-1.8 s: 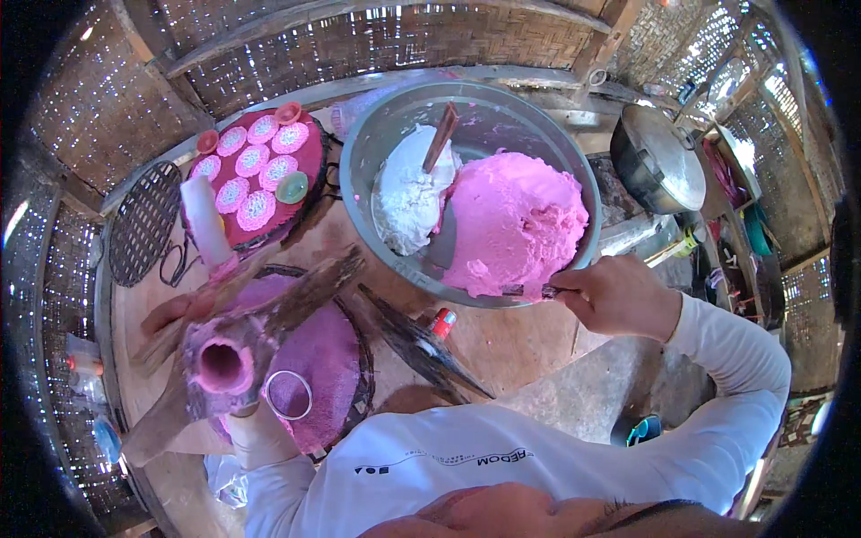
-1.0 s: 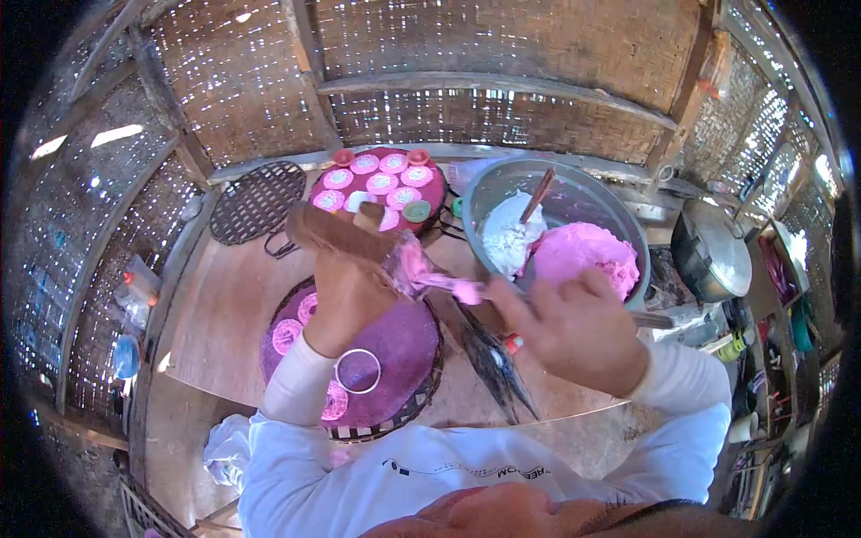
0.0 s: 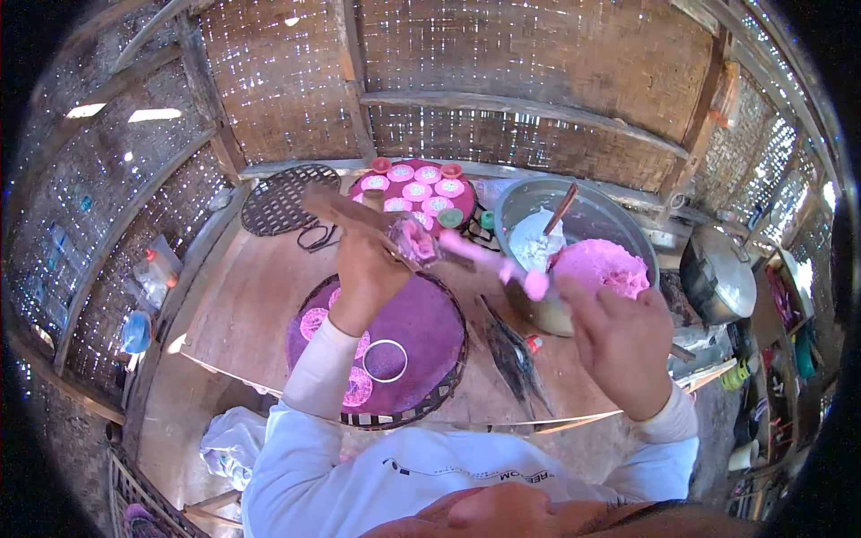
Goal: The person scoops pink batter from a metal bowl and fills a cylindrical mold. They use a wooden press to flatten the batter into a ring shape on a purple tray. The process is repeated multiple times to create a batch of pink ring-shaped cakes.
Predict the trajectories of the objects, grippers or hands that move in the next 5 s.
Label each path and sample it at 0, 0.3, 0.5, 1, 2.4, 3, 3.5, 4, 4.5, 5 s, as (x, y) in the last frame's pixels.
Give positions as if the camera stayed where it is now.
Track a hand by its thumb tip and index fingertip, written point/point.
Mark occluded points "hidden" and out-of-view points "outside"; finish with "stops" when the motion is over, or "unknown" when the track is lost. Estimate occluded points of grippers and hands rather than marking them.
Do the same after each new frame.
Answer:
batter-coated spatula with wooden handle: (522, 276) (448, 233) (455, 282) (465, 310) (486, 309) (484, 326) (493, 296) (629, 283) stops
dark wooden press base with brass cylinder: (397, 239) (427, 257) (407, 250) (413, 265) (415, 243) (421, 250) (459, 273) (346, 208) (306, 278) (310, 337)
pale wooden press handle with white plunger: (374, 202) (383, 224) (367, 219) (371, 233) (374, 212) (384, 218) (442, 219) (400, 234) (399, 336) (420, 341)
left hand: (414, 247)/(401, 227) (456, 248)/(426, 221) (423, 244)/(407, 224) (425, 251)/(418, 233) (423, 233)/(397, 213) (435, 236)/(407, 209) (460, 261)/(457, 238) (386, 222)/(378, 192) (328, 304)/(347, 262) (339, 346)/(330, 328)
right hand: (577, 316)/(559, 276) (481, 302)/(476, 252) (492, 346)/(483, 305) (490, 336)/(462, 335) (513, 345)/(510, 331) (519, 351)/(513, 339) (516, 313)/(516, 293) (643, 281)/(647, 284) (463, 294)/(368, 323) (403, 345)/(417, 307)

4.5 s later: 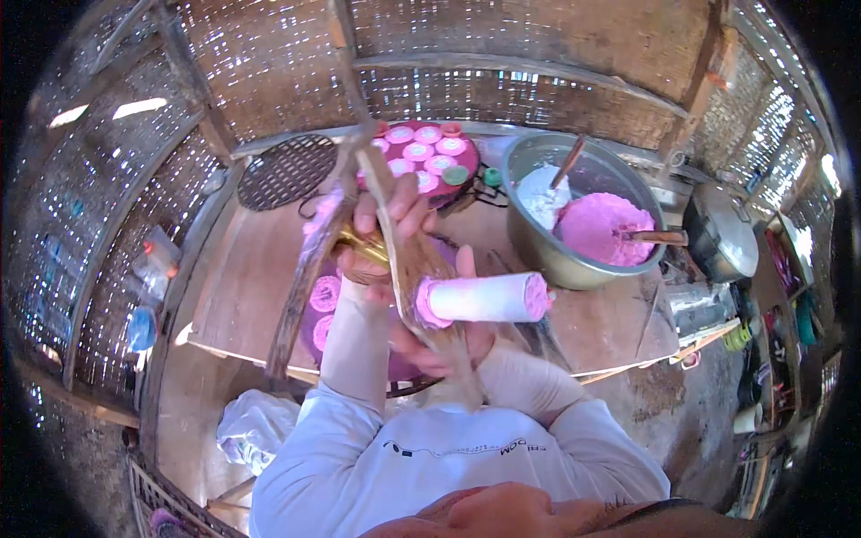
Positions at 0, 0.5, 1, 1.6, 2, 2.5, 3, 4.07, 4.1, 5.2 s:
dark wooden press base with brass cylinder: (323, 239) (324, 307) (365, 340) (415, 268) (425, 210) (430, 237) (325, 296) (350, 314) (351, 314) (347, 290)
pale wooden press handle with white plunger: (424, 293) (444, 297) (367, 307) (465, 246) (474, 200) (462, 222) (341, 265) (359, 291) (359, 291) (357, 265)
round woven tray with purple liner: (383, 323) (383, 323) (383, 323) (383, 323) (381, 316) (378, 311) (357, 312) stops
left hand: (348, 265)/(366, 219) (355, 313)/(345, 295) (389, 366)/(380, 336) (302, 350)/(278, 344) (354, 391)/(340, 380) (292, 331)/(285, 314) (218, 262)/(254, 211) (272, 284)/(283, 288) (274, 281)/(284, 288) (302, 284)/(324, 255)
right hand: (482, 246)/(388, 283) (428, 302)/(435, 263) (370, 381)/(388, 277) (453, 345)/(438, 330) (455, 274)/(434, 252) (460, 299)/(457, 281) (400, 274)/(397, 301) (391, 281)/(408, 306) (390, 279)/(409, 304) (392, 270)/(407, 289)

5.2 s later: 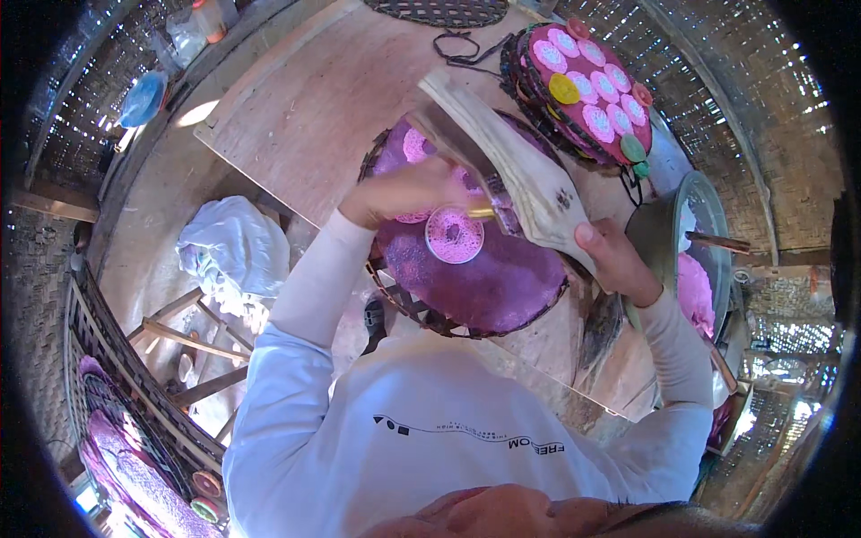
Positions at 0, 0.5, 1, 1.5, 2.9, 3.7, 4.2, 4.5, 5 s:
dark wooden press base with brass cylinder: (495, 204) (382, 184) (349, 202) (347, 197) (473, 286) (482, 276) (456, 291) (497, 270) (383, 212)
pale wooden press handle with white plunger: (531, 186) (390, 129) (355, 150) (349, 146) (501, 276) (510, 264) (481, 277) (530, 257) (394, 171)
white ring mold: (455, 235) (455, 235) (452, 233) (455, 233) (466, 291) stops
left hand: (449, 163)/(490, 136) (410, 192)/(401, 159) (392, 207)/(375, 168) (378, 211)/(366, 170) (404, 146)/(406, 185) (413, 153)/(408, 188) (384, 165)/(386, 196) (491, 273)/(510, 207) (417, 218)/(408, 186)
right hand: (570, 227)/(551, 245) (467, 256)/(464, 206) (470, 266)/(480, 214) (465, 263)/(453, 196) (529, 310)/(523, 327) (538, 302)/(559, 318) (515, 312)/(537, 335) (562, 310)/(554, 331) (460, 321)/(494, 257)

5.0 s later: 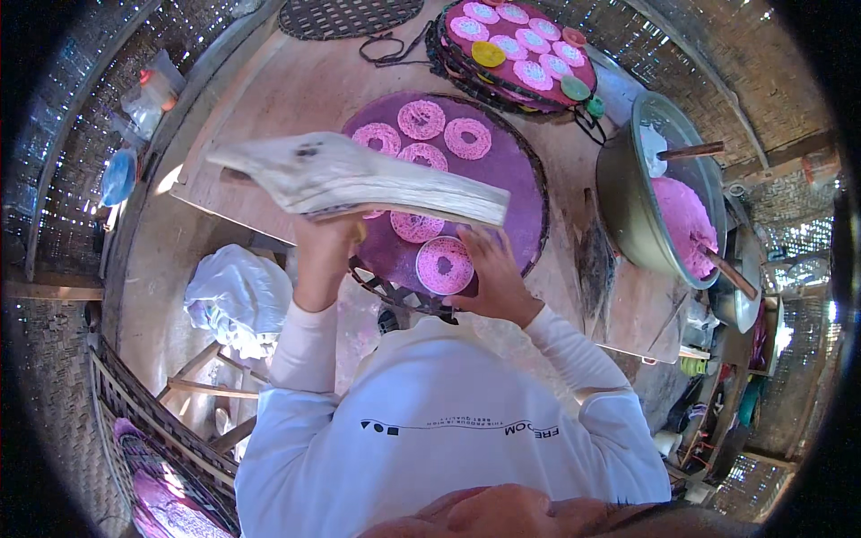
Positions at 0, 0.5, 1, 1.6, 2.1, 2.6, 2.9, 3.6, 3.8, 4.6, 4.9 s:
batter-coated spatula with wooden handle: (724, 268) (724, 268) (724, 268) (724, 268) (715, 258) (706, 250) (713, 249) (672, 182) (673, 206) (685, 245) (737, 238)
dark wooden press base with brass cylinder: (336, 211) (301, 208) (365, 268) (410, 312) (503, 320) (560, 253) (568, 219) (537, 185) (552, 183) (562, 163) (590, 143)
pale wooden press handle with white plunger: (336, 172) (295, 177) (382, 216) (534, 335) (718, 285) (627, 150) (608, 131) (549, 119) (563, 124) (579, 118) (589, 83)
white ring mold: (444, 265) (477, 191) (472, 182) stops
left hand: (367, 207)/(353, 182) (323, 194)/(311, 181) (445, 220)/(456, 171) (420, 318)/(434, 296) (518, 317)/(526, 297) (599, 155)/(596, 129) (580, 136)/(578, 107) (538, 122)/(518, 93) (554, 137)/(534, 103) (580, 139)/(558, 111) (599, 145)/(588, 116)
right hand: (450, 300)/(463, 229) (468, 221)/(507, 158) (508, 173)/(496, 151) (505, 287)/(570, 193) (800, 304)/(811, 287) (703, 244)/(707, 243) (718, 269)/(715, 268) (668, 192)/(673, 195) (674, 214)/(674, 212) (682, 251)/(671, 244) (737, 266)/(735, 245)

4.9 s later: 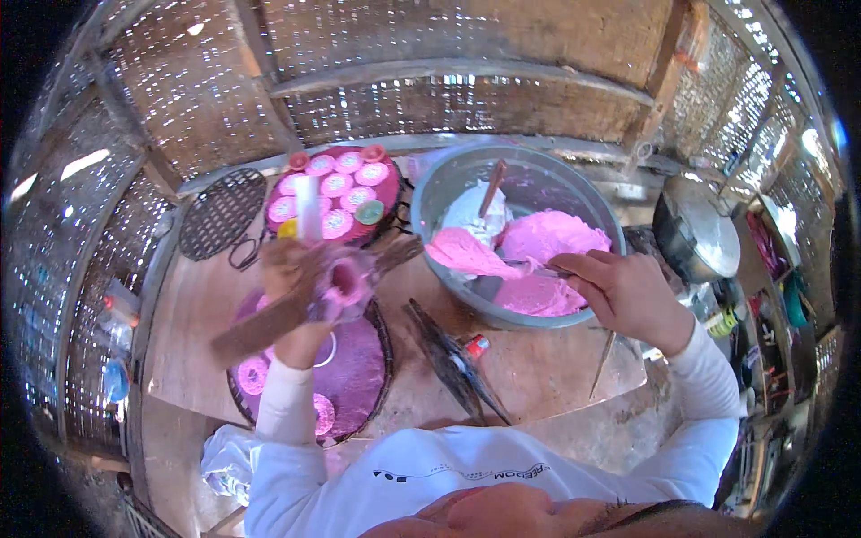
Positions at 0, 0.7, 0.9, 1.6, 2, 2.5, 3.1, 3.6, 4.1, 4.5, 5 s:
batter-coated spatula with wooden handle: (527, 268) (362, 331) (405, 340) (396, 371) (575, 263) (595, 274) stops
dark wooden press base with brass cylinder: (336, 285) (335, 292) (308, 265) (311, 239) (213, 304) (191, 370) (238, 388) (257, 411) (249, 394) (361, 253) (380, 277)
pale wooden press handle with white plunger: (307, 239) (309, 246) (270, 229) (266, 222) (308, 298) (291, 401) (316, 401) (244, 400) (277, 383) (385, 264) (406, 279)
left hand: (344, 282)/(326, 263) (341, 288)/(335, 260) (319, 267)/(304, 245) (326, 246)/(295, 219) (241, 304)/(222, 266) (208, 394)/(209, 356) (264, 398)/(248, 376) (279, 433)/(268, 408) (269, 400)/(245, 374) (276, 443)/(272, 435) (244, 418)/(237, 407)
right hand: (578, 285)/(562, 264) (420, 354)/(391, 317) (473, 366)/(449, 330) (450, 373)/(441, 350) (585, 257)/(590, 260) (347, 371)/(270, 399) (298, 419)/(327, 332) (259, 460)/(247, 366) (296, 443)/(289, 397) (369, 326)/(374, 305) (388, 341)/(385, 326)

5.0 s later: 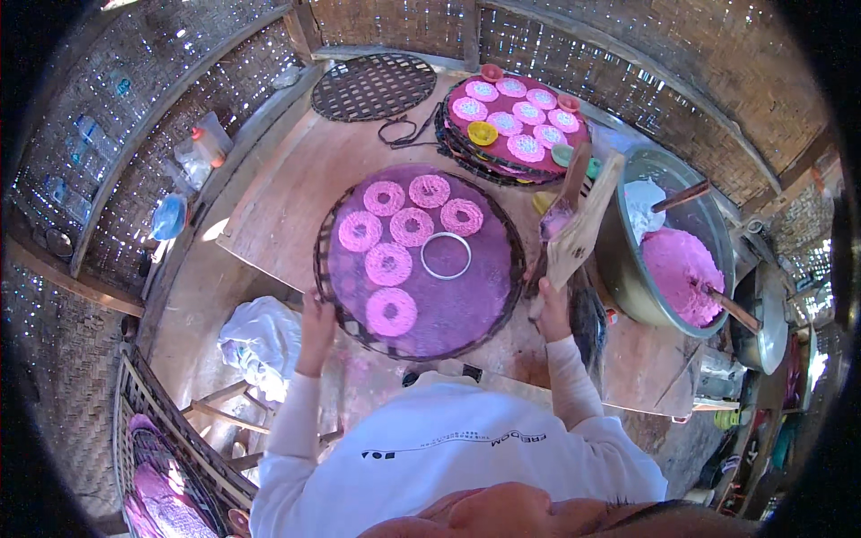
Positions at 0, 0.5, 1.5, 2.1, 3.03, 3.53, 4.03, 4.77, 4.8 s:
dark wooden press base with brass cylinder: (557, 218) (535, 290) (402, 245) (411, 259) (409, 270) (389, 232) (274, 287) (291, 304) (296, 299)
pale wooden press handle with white plunger: (581, 231) (570, 300) (423, 218) (423, 238) (411, 245) (407, 205) (257, 261) (293, 265) (305, 259)
white ring mold: (445, 256) (445, 256) (445, 256) (445, 256) (445, 256) (445, 256) (419, 269) (351, 293) (351, 293)
left hand: (328, 303)/(323, 289) (327, 223)/(336, 207) (309, 185)/(332, 174) (321, 197)/(334, 207) (319, 208)/(331, 223) (415, 236)/(406, 197) (295, 282)/(285, 273) (318, 287)/(301, 272) (327, 281)/(306, 263)
right hand: (541, 280)/(537, 265) (532, 367)/(529, 337) (464, 225)/(458, 258) (457, 243)/(455, 265) (439, 246)/(473, 274) (447, 215)/(449, 244) (435, 293)/(406, 235) (373, 217)/(360, 207) (378, 233)/(365, 224)

